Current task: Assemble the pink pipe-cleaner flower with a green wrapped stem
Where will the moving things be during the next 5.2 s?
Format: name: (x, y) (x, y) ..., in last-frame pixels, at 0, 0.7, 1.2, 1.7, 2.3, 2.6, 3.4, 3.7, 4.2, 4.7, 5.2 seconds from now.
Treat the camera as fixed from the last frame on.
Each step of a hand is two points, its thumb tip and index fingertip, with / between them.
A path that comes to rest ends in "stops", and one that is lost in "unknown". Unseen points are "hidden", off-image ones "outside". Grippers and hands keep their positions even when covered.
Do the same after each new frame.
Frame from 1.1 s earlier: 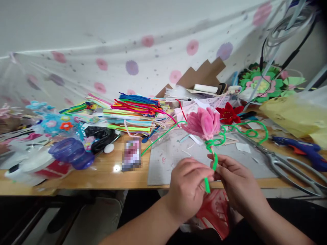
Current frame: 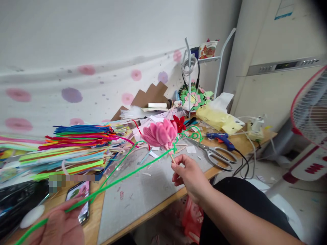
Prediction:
pink pipe-cleaner flower on wooden stick: (160, 134) (157, 138) (146, 151) (148, 158) (150, 160) (149, 160) (152, 159) (149, 159) (155, 160) (154, 159) (159, 163)
green pipe cleaner: (125, 174) (130, 157) stops
right hand: (171, 162)/(176, 164) (168, 167)/(168, 172) (162, 187)/(166, 192) (158, 170)/(162, 178) (154, 175)/(161, 176) (156, 181)/(155, 185) (151, 179)/(157, 186) (156, 181)/(156, 191) (157, 178)/(159, 192) (152, 195)/(142, 185) (150, 188)/(141, 191)

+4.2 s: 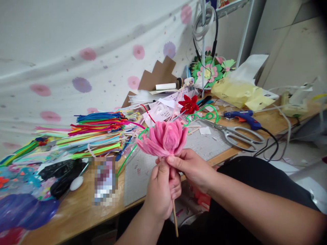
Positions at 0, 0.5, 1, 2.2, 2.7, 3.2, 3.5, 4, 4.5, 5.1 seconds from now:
pink pipe-cleaner flower on wooden stick: (163, 140) (163, 139) (168, 143) (154, 135) (161, 139) (156, 135) (169, 138) (160, 136) (163, 137) (151, 143)
left hand: (165, 155)/(172, 177) (161, 162)/(171, 169) (169, 165)/(174, 181) (157, 158)/(167, 162) (165, 164)/(170, 178) (160, 163)/(164, 170) (170, 166)/(171, 170) (162, 162)/(163, 169) (165, 163)/(167, 170) (156, 157)/(163, 166)
right hand: (166, 157)/(169, 170) (162, 173)/(152, 164) (160, 167)/(152, 169) (167, 151)/(165, 164) (161, 160)/(152, 167) (156, 165)/(151, 163) (158, 164)/(150, 161) (160, 162)/(161, 166) (160, 158)/(162, 164) (153, 163)/(158, 167)

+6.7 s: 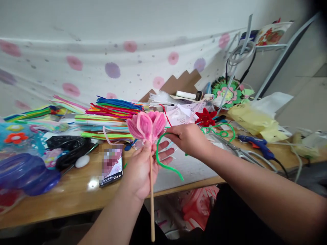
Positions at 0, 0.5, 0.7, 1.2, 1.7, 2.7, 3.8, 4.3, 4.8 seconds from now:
pink pipe-cleaner flower on wooden stick: (147, 127) (151, 129) (151, 131) (184, 136) (193, 140) (193, 140) (189, 138) (192, 133) (196, 135)
green pipe cleaner: (159, 158) (207, 145) (208, 145) (214, 180) (213, 196) (208, 194) (187, 160) (197, 154) (191, 157)
left hand: (151, 140)/(156, 149) (158, 144)/(157, 152) (161, 145)/(157, 152) (188, 152)/(189, 164) (197, 154)/(194, 169) (198, 157)/(191, 168) (189, 164)/(188, 170) (181, 149)/(187, 160) (193, 154)/(193, 165)
right hand: (165, 134)/(163, 135) (252, 146)/(253, 148) (258, 157)/(251, 147) (205, 163)/(202, 159) (200, 162)/(201, 171) (198, 163)/(193, 164) (195, 165)/(186, 161) (200, 162)/(193, 161) (198, 158)/(201, 166)

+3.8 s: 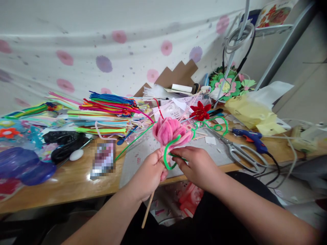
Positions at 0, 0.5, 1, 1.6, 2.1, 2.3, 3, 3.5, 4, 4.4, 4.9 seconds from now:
pink pipe-cleaner flower on wooden stick: (172, 133) (171, 127) (177, 129) (179, 133) (171, 132) (172, 133) (172, 141) (174, 154) (173, 143) (170, 131) (177, 145)
green pipe cleaner: (167, 154) (176, 148) (168, 151) (164, 151) (161, 155) (163, 151) (161, 156) (164, 172) (161, 160) (167, 150) (152, 137)
left hand: (170, 158)/(168, 164) (158, 144)/(165, 154) (172, 149)/(171, 159) (170, 153)/(167, 168) (173, 152)/(166, 160) (171, 153)/(168, 162) (170, 165)/(171, 172) (173, 185)/(171, 212) (171, 168)/(174, 180) (160, 149)/(158, 159) (151, 160)/(150, 162)
right hand: (176, 159)/(168, 155) (179, 157)/(173, 155) (176, 153)/(180, 160) (174, 151)/(183, 157) (177, 155)/(175, 155) (178, 154)/(177, 156) (177, 158)/(174, 159) (179, 174)/(177, 177) (178, 165)/(175, 165) (181, 160)/(179, 158) (142, 108)/(151, 115)

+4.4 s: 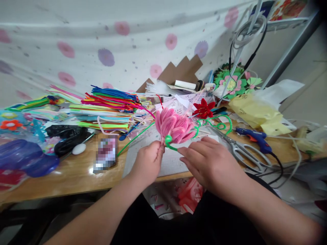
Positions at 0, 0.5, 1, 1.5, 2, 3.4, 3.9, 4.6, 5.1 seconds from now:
pink pipe-cleaner flower on wooden stick: (174, 127) (180, 142) (155, 121) (158, 120) (168, 135) (172, 132) (177, 146) (191, 157) (166, 124)
green pipe cleaner: (171, 146) (157, 133) (155, 149) (158, 158) (167, 153) (165, 155) (167, 153) (159, 157) (159, 145)
left hand: (163, 146)/(161, 155) (155, 156)/(153, 158) (140, 143)/(134, 155) (146, 137)/(145, 147) (153, 148)/(152, 158) (152, 152)/(145, 165) (150, 158)/(153, 160) (149, 165)/(155, 161) (148, 143)/(153, 145)
right hand: (185, 157)/(183, 155) (150, 101)/(158, 109) (171, 161)/(170, 168) (177, 182)/(176, 183) (184, 165)/(190, 169) (179, 167)/(180, 176) (177, 148)/(183, 158) unknown

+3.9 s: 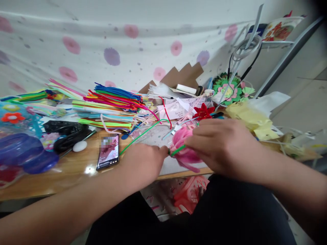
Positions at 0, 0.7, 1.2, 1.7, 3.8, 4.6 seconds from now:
pink pipe-cleaner flower on wooden stick: (185, 145) (202, 154) (175, 125) (181, 132) (187, 132) (191, 153)
green pipe cleaner: (178, 150) (172, 154) (167, 143) (174, 143) (172, 148) (181, 149)
left hand: (160, 156)/(161, 158) (163, 160)/(167, 158) (158, 142)/(161, 144) (160, 146)/(162, 147) (160, 144)/(163, 138) (160, 153)/(169, 147)

